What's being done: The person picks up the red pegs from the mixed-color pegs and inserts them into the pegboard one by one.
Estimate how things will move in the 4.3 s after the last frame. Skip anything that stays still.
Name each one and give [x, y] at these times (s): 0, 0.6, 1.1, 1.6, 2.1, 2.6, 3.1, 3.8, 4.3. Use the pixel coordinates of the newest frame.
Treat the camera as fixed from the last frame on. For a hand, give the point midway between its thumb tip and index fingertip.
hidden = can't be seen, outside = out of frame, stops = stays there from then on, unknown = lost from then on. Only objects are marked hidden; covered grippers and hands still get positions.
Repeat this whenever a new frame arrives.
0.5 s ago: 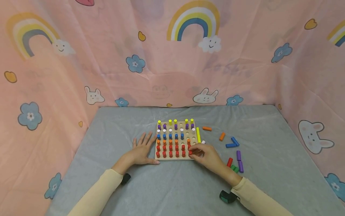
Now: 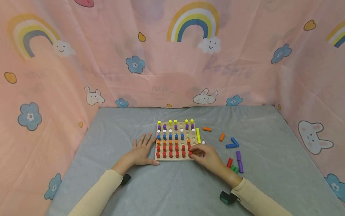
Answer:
red peg: [230, 163] [230, 163] [230, 163] [230, 163] [230, 163] [229, 163] [225, 162] [224, 161] [220, 160]
right hand: [194, 153] [201, 151] [210, 152] [221, 154] [227, 160] [230, 162] [227, 163] [227, 162] [222, 159]

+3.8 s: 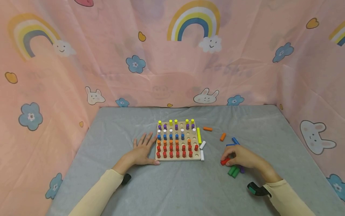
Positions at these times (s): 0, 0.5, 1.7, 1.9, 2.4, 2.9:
red peg: [225, 161] [220, 160] [207, 155] [205, 154] [201, 152] [199, 151]
right hand: [227, 162] [222, 159] [209, 154] [207, 153] [204, 152] [202, 152]

